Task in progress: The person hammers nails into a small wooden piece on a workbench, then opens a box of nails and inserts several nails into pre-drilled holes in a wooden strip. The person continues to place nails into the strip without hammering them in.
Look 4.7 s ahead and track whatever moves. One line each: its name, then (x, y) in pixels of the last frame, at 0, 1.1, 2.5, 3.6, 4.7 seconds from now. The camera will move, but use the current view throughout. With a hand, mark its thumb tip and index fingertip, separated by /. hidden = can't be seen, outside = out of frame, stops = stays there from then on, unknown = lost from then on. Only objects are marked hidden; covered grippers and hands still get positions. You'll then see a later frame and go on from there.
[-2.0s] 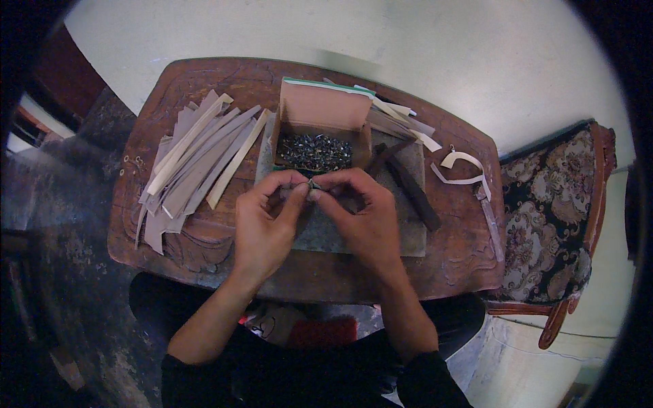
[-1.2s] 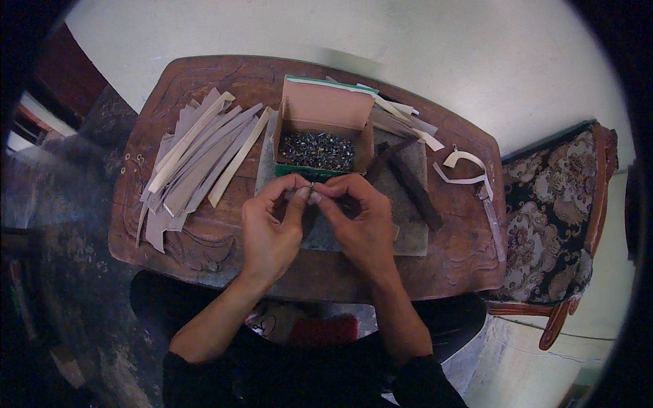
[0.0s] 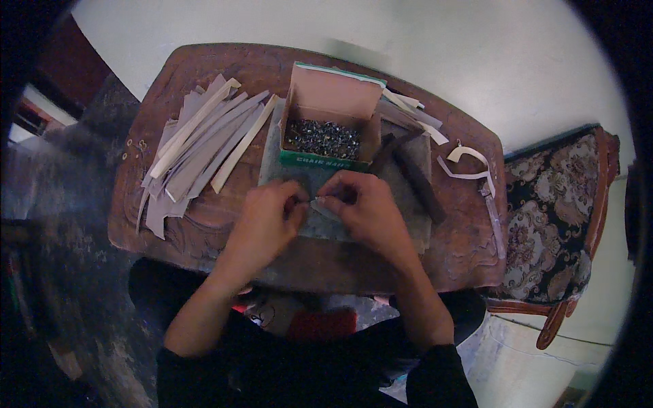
grey-beige leather-like strip: (329, 212) (340, 215) (342, 214) (344, 217) (344, 228)
dome-headed metal chair nail: (311, 200) (314, 199) hidden (319, 189) (324, 191)
left hand: (303, 208)/(301, 199) (308, 208)/(309, 196) (308, 206)/(308, 200) (315, 195)/(314, 197) (317, 197)/(321, 199)

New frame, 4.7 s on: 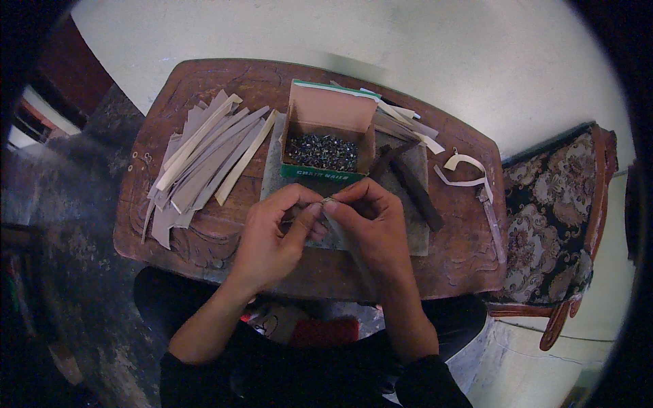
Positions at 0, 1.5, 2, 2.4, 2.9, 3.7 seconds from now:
grey-beige leather-like strip: (343, 237) (338, 242) (335, 236) (326, 224) (326, 226) (330, 231)
dome-headed metal chair nail: (323, 202) hidden hidden (291, 175) (291, 178) (300, 181)
left hand: (317, 208)/(321, 210) (316, 197)/(314, 192) (303, 190)/(304, 185) (289, 180)/(298, 170) (296, 185)/(301, 169) (302, 189)/(307, 175)
right hand: (327, 208)/(333, 202) (328, 210)/(330, 196) (329, 191)/(334, 181) (339, 155)/(330, 145) (339, 152)/(331, 142) (344, 153)/(340, 145)

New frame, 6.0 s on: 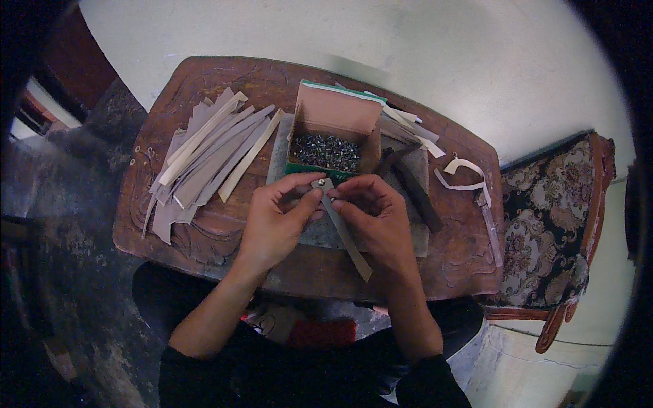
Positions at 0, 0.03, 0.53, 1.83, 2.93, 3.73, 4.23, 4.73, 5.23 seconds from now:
grey-beige leather-like strip: (343, 231) (343, 231) (343, 228) (339, 238) (330, 242) (338, 246) (346, 247) (349, 230) (345, 232)
dome-headed metal chair nail: (333, 199) (333, 199) (332, 196) (330, 193) (327, 187) (328, 186) (327, 196) (325, 187) (319, 189)
left hand: (320, 192)/(325, 176) (320, 192)/(324, 175) (320, 188)/(324, 173) (321, 199)/(320, 181) (319, 194)/(319, 184) (318, 188)/(317, 181) (317, 186)/(319, 182) (316, 182)/(315, 176) (316, 187)/(310, 178)

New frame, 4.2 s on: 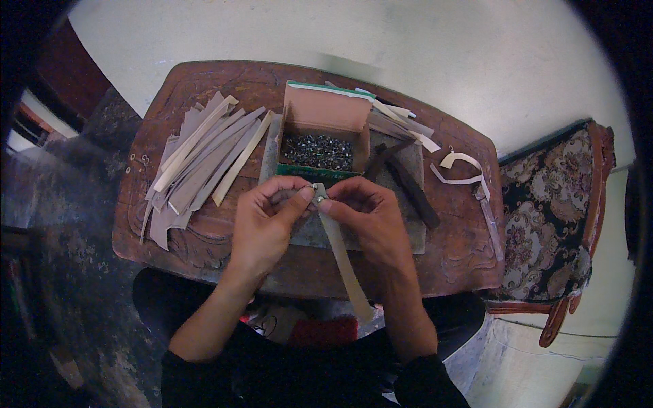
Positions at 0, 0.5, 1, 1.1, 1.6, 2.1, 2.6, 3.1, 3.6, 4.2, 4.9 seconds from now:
grey-beige leather-like strip: (340, 251) (342, 233) (338, 236) (337, 238) (334, 239) (331, 231) (313, 224) (320, 232) (330, 237) (335, 230) (335, 226)
dome-headed metal chair nail: (314, 187) (310, 179) (303, 184) (304, 184) (294, 177) (284, 169) (274, 161) (293, 172) (308, 181) (314, 172) (316, 165)
dome-headed metal chair nail: (319, 200) (316, 192) (311, 193) (310, 194) (305, 195) (302, 190) (300, 188) (297, 185) (313, 195) (318, 185) (320, 179)
dome-headed metal chair nail: hidden hidden hidden hidden hidden hidden hidden hidden (347, 172) (332, 210) (330, 204)
left hand: (309, 191)/(311, 186) (307, 187)/(306, 180) (308, 192)/(301, 183) (309, 192)/(303, 184) (298, 181)/(301, 187) (291, 173)/(300, 185) (278, 168)/(282, 172) (288, 177)/(296, 181) (306, 188)/(304, 180) (313, 193)/(302, 174) (312, 192)/(314, 185)
right hand: (323, 207)/(327, 196) (326, 207)/(327, 191) (320, 210)/(321, 195) (319, 211)/(320, 196) (319, 219)/(321, 199) (317, 214)/(318, 193) (337, 154)/(341, 137) (337, 147)/(341, 139) (354, 177)/(357, 163) (340, 218)/(337, 204) (336, 212)/(333, 200)

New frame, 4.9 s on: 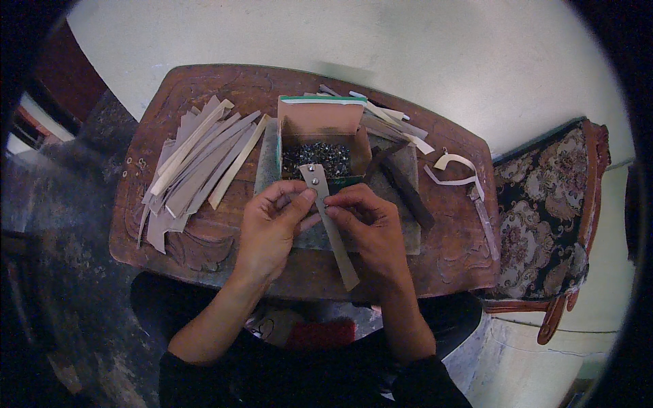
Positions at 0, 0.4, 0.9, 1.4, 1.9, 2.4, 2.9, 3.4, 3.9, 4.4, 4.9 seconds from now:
grey-beige leather-like strip: (331, 227) (330, 227) (330, 227) (328, 226) (331, 225) (328, 230) (320, 231) (337, 234) (335, 233) (336, 237) (346, 230)
dome-headed metal chair nail: (311, 168) (312, 170) (310, 170) (311, 173) (310, 177) (306, 184) (301, 189) (306, 176) (305, 172) (300, 177) (302, 177)

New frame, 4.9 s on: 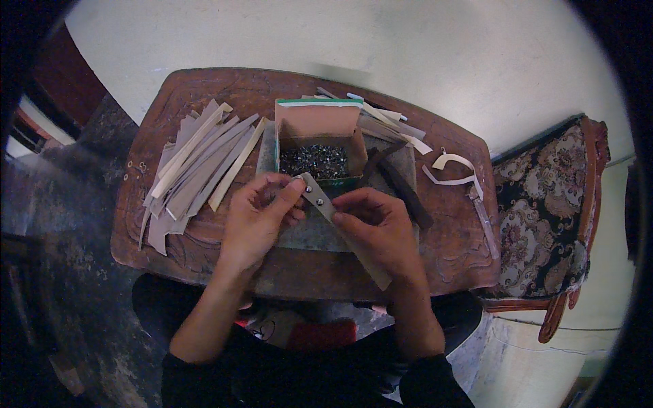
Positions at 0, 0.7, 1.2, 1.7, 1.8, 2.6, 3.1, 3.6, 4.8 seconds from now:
grey-beige leather-like strip: (343, 231) (353, 237) (338, 215) (327, 210) (326, 210) (331, 228) (331, 228) (331, 223) (332, 218)
dome-headed metal chair nail: (299, 178) (295, 182) (292, 184) (275, 173) (271, 172) (290, 182) (290, 182) (290, 179) (302, 164)
dome-headed metal chair nail: (308, 189) (316, 209) (304, 192) (286, 181) (283, 180) (298, 192) (298, 192) (298, 188) (308, 177)
dome-headed metal chair nail: (319, 202) (329, 219) (318, 202) (300, 192) (296, 190) hidden hidden hidden (316, 190)
dome-headed metal chair nail: hidden hidden hidden hidden hidden hidden hidden (322, 146) (328, 211)
left hand: (301, 186)/(302, 186) (307, 198)/(305, 194) (312, 206)/(314, 214) (299, 195)/(302, 202) (294, 193)/(297, 199) (306, 206)/(311, 205) (308, 205)/(312, 203) (307, 202)/(312, 203) (316, 209)/(316, 200)
right hand: (334, 219)/(333, 208) (347, 230)/(342, 216) (340, 219)/(336, 212) (341, 159)/(342, 148) (344, 166)/(344, 159) (331, 153)/(327, 147) (329, 158)/(326, 149) (326, 154)/(324, 140) (336, 223)/(333, 212)

